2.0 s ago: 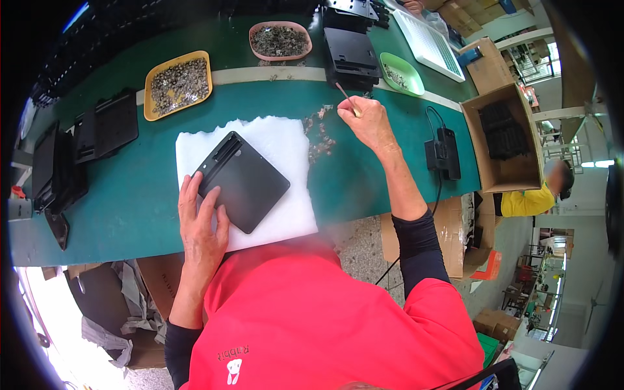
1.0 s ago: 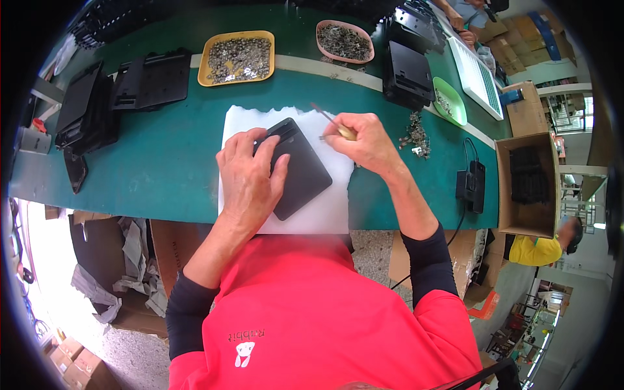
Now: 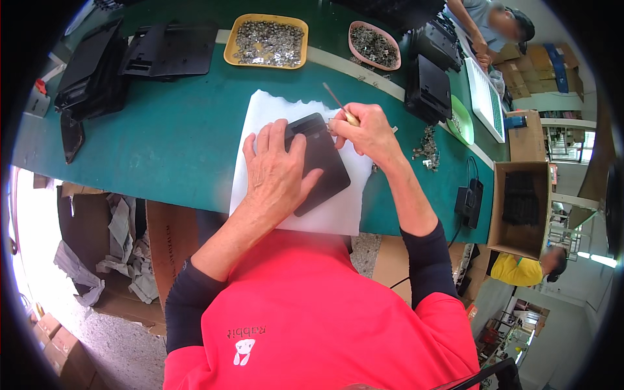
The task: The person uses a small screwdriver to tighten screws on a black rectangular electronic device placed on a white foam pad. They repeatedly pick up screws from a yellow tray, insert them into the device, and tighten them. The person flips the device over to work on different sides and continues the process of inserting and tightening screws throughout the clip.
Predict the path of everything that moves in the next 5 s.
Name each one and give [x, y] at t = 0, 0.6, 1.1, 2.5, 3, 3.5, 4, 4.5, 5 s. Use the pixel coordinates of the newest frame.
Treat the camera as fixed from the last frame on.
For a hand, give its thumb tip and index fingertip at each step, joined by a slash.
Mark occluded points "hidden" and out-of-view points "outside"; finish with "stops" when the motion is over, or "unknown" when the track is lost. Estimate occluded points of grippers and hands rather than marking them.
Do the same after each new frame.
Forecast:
black rectangular plastic device: [310, 164] [310, 164] [311, 165] [305, 178] stops
small yellow-handled screwdriver: [345, 112] [326, 110] [337, 112] [307, 146] stops
left hand: [314, 172]/[301, 138] [315, 175]/[303, 141] [314, 173]/[302, 139] [304, 176]/[294, 135] stops
right hand: [334, 123]/[338, 129] [328, 121]/[336, 124] [319, 122]/[331, 117] [323, 170]/[311, 139] [323, 174]/[313, 139] [322, 174]/[310, 142] [327, 170]/[313, 139] [327, 170]/[311, 140] [334, 165]/[314, 137]

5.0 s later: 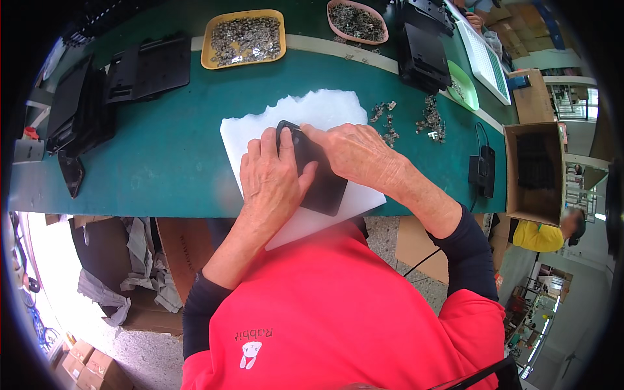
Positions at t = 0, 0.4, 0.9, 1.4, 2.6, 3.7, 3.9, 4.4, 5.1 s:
black rectangular plastic device: [309, 168] [309, 168] [310, 167] [309, 167] [307, 171] [296, 180] stops
small yellow-handled screwdriver: [303, 132] [301, 133] hidden hidden [323, 130] [346, 45] [345, 49] [344, 60] [337, 80]
left hand: [306, 165]/[285, 130] [307, 167]/[286, 133] [304, 161]/[283, 131] [305, 164]/[286, 131] [279, 159]/[268, 138] [249, 60]/[247, 59] [247, 55]/[247, 57] [257, 74]/[253, 72] [264, 130]/[268, 126]
right hand: [334, 151]/[309, 127] [321, 151]/[319, 141] [323, 143]/[304, 129] [319, 150]/[305, 123] [314, 138]/[326, 137] [349, 51]/[348, 49] [345, 48]/[342, 49] [339, 63]/[340, 65] [331, 88]/[333, 85]

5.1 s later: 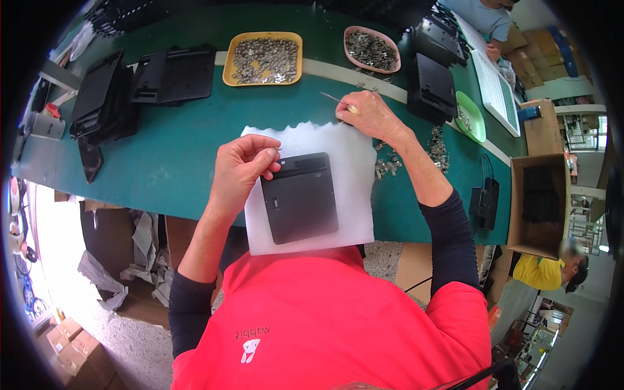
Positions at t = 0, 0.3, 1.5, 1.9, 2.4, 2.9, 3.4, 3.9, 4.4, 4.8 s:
small yellow-handled screwdriver: [347, 106] [352, 104] [349, 149] [317, 161] [303, 172] [304, 147] [306, 146] [309, 150] [318, 158] [301, 166]
left hand: [274, 149]/[278, 145] [265, 181]/[266, 177] [274, 178]/[274, 171] [271, 170]/[269, 165] [274, 171]/[272, 167] [260, 170]/[259, 167] [266, 166]/[262, 164] [263, 164]/[258, 168] [272, 181]/[268, 161] [278, 187]/[267, 160]
right hand: [341, 114]/[344, 111] [342, 114]/[347, 118] [331, 171]/[328, 164] [310, 170]/[306, 164] [308, 171]/[312, 168] [306, 173]/[311, 162] [300, 173]/[304, 164] [302, 174]/[302, 165] [311, 174]/[309, 164] [307, 169]/[302, 164]

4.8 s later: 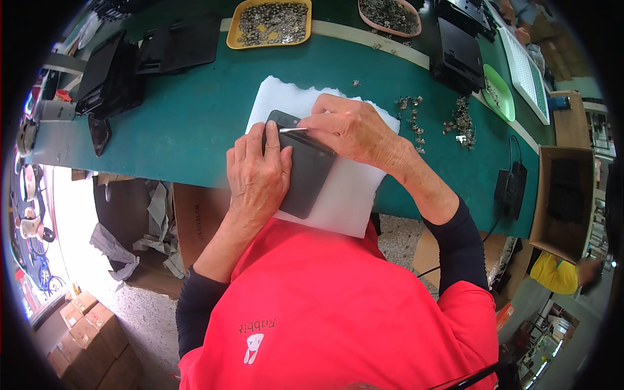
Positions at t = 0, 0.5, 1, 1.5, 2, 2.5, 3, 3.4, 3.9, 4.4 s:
small yellow-handled screwdriver: [309, 129] [311, 129] [319, 128] [316, 125] [318, 139] [327, 143] [328, 137] [324, 137] [321, 136] [309, 134]
left hand: [285, 152]/[272, 122] [288, 151]/[275, 122] [288, 152]/[275, 122] [287, 154]/[275, 123] [288, 155]/[276, 124] [288, 152]/[278, 126] [297, 152]/[296, 126] [297, 154]/[303, 132] [295, 157]/[303, 134] [297, 157]/[307, 137]
right hand: [315, 132]/[310, 126] [323, 126]/[316, 126] [325, 122]/[316, 124] [318, 128]/[314, 125] [326, 128]/[316, 129] [332, 134]/[322, 133] [351, 150]/[331, 129] [349, 154]/[325, 129] [348, 153]/[324, 127] [332, 151]/[327, 145]

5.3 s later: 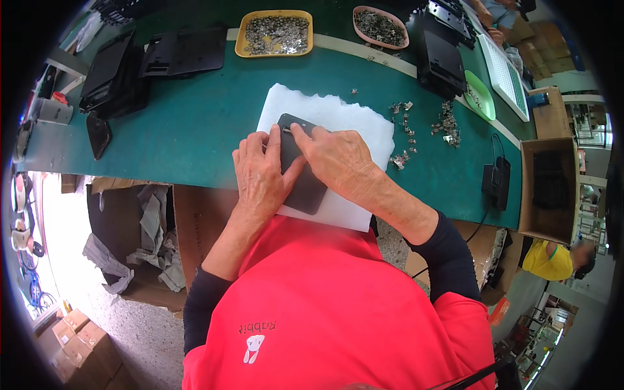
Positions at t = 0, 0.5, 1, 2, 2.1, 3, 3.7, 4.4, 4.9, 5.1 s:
black rectangular plastic device: [297, 164] [302, 165] [299, 159] [274, 139] stops
small yellow-handled screwdriver: [294, 134] hidden hidden [325, 153] [327, 153] [319, 155] [322, 155] [322, 153] [373, 136] [378, 149]
left hand: [296, 160]/[276, 127] [292, 157]/[278, 125] [285, 134]/[282, 122] [306, 161]/[304, 149] [307, 159]/[305, 150] [305, 159]/[307, 152] [298, 160]/[304, 152] [294, 156]/[301, 150] [303, 154]/[303, 136] [301, 150]/[302, 134]
right hand: [314, 154]/[299, 129] [295, 156]/[295, 152] [325, 112]/[324, 109] [334, 154]/[334, 155] [335, 153]/[331, 155] [335, 165]/[331, 157] [339, 170]/[329, 148] [338, 169]/[327, 150] [361, 135]/[353, 138] [364, 156]/[366, 151]

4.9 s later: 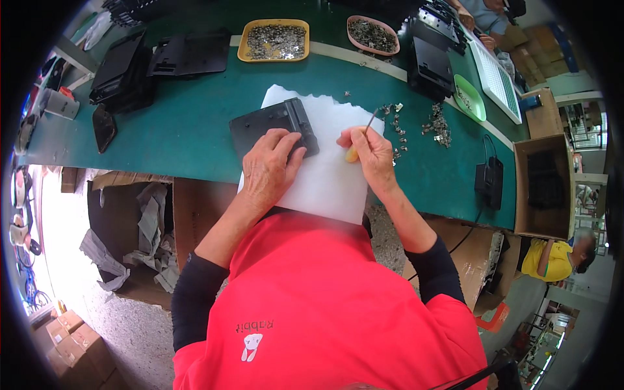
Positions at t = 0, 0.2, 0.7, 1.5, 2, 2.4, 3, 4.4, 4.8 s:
small yellow-handled screwdriver: [363, 135] [368, 146] [334, 135] [344, 126] [322, 167] [317, 162] [312, 164] [315, 157] [325, 157]
left hand: [297, 151]/[296, 135] [295, 148]/[296, 132] [288, 149]/[295, 141] [295, 157]/[301, 139] [295, 152]/[300, 141] [297, 161]/[304, 148] [301, 179]/[304, 150] [293, 171]/[299, 141] [292, 172]/[296, 140]
right hand: [351, 134]/[345, 137] [355, 153]/[357, 149] [314, 145]/[317, 140] [327, 131]/[326, 136] [328, 173]/[320, 158] [322, 177]/[318, 157] [320, 184]/[317, 158] [326, 179]/[320, 152] [337, 172]/[326, 151]

